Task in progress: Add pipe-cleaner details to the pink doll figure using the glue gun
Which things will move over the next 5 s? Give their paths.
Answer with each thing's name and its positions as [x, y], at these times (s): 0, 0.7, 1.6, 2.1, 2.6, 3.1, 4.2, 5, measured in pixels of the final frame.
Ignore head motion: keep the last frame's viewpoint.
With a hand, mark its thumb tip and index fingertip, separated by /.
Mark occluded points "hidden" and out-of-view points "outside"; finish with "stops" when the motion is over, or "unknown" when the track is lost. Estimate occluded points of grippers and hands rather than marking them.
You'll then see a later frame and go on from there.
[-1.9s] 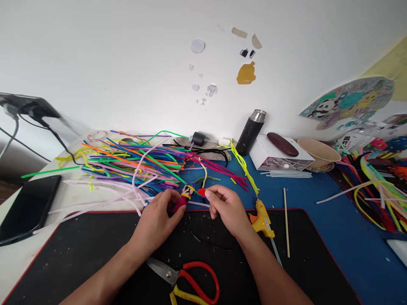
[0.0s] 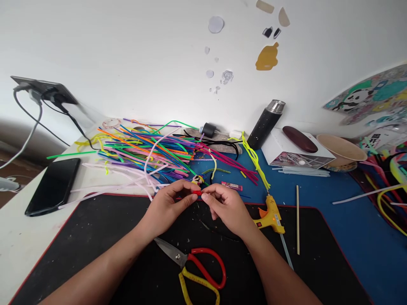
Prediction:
small red pipe-cleaner piece: [196, 193] [197, 192] [193, 192] [203, 219] [205, 243] [204, 229] [208, 228] [205, 219]
yellow hot glue gun: [272, 216] [272, 216] [271, 217] [264, 213] [219, 195] [212, 190] [215, 180] [211, 174]
left hand: [197, 195]/[200, 191] [197, 194]/[199, 190] [194, 194]/[194, 189] [205, 219]/[211, 200] [209, 247]/[213, 233] [206, 231]/[218, 210] [209, 229]/[217, 195] [207, 221]/[211, 186]
right hand: [202, 193]/[201, 197] [209, 187]/[208, 193] [262, 234]/[254, 219] [259, 232]/[250, 216] [222, 220]/[209, 205] [217, 220]/[201, 198] [207, 201]/[209, 195] [203, 193]/[201, 187]

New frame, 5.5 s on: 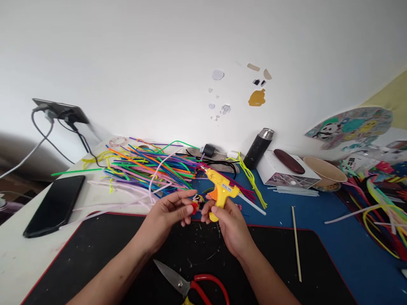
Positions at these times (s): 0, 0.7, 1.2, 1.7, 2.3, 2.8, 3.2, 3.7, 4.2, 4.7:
small red pipe-cleaner piece: [194, 207] [187, 196] stops
yellow hot glue gun: [222, 189] [219, 208] stops
left hand: [197, 207]/[198, 194] [187, 196]/[185, 192] stops
right hand: [212, 207]/[209, 202] [212, 220]/[201, 226] [216, 215]/[205, 219] [212, 214]/[206, 227] [212, 214]/[209, 228] [212, 215]/[212, 234] [212, 214]/[216, 241] [211, 215]/[217, 243] stops

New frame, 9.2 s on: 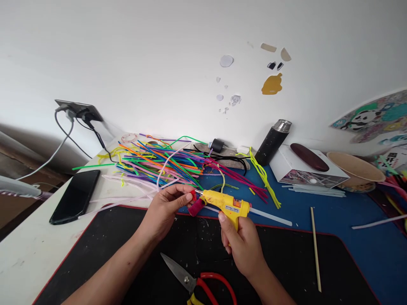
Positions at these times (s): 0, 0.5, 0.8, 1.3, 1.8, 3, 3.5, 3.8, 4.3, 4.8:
left hand: [194, 195]/[192, 191] [192, 193]/[190, 190] [191, 193]/[189, 190] [190, 191]/[187, 188] [189, 192]/[186, 188] [189, 191]/[187, 188] [193, 195]/[191, 192] [194, 195]/[191, 192] [193, 195]/[191, 192] [186, 189]/[183, 185]

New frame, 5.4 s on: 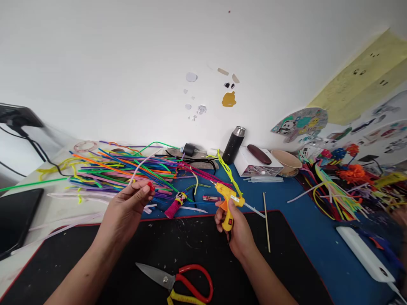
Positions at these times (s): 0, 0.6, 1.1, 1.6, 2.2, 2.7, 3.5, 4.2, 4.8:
small red pipe-cleaner piece: [151, 188] [168, 198] [169, 198] [179, 211] [181, 212] [182, 213] [184, 213] [187, 213] [188, 211]
yellow hot glue gun: [228, 201] [241, 211] stops
left hand: [151, 187]/[148, 185] [168, 198]/[165, 193] [168, 198]/[166, 195] [180, 210]/[178, 206] [181, 211]/[179, 208] [183, 211]/[181, 211] [186, 211]/[182, 212] [179, 203]/[177, 206] [181, 210]/[181, 200]
right hand: [231, 197]/[219, 204] [244, 203]/[233, 212] [240, 220]/[242, 241] [193, 210]/[192, 216] [184, 208]/[184, 209] [185, 209]/[185, 210] [185, 209]/[184, 213] [189, 209]/[189, 214] [191, 208]/[192, 212]

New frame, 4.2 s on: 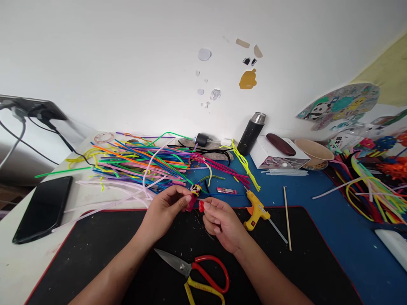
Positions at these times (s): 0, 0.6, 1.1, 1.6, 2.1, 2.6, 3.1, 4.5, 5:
small red pipe-cleaner piece: [202, 206] [202, 204] [215, 193] [214, 188] stops
left hand: [194, 196]/[191, 198] [195, 201]/[195, 192] [190, 194]/[187, 187] [192, 199]/[190, 190] stops
right hand: [204, 202]/[203, 206] [206, 201]/[206, 205] [218, 189]/[218, 195] [218, 185]/[219, 190] [217, 187]/[219, 192] [217, 186]/[219, 192] [216, 187]/[219, 192] stops

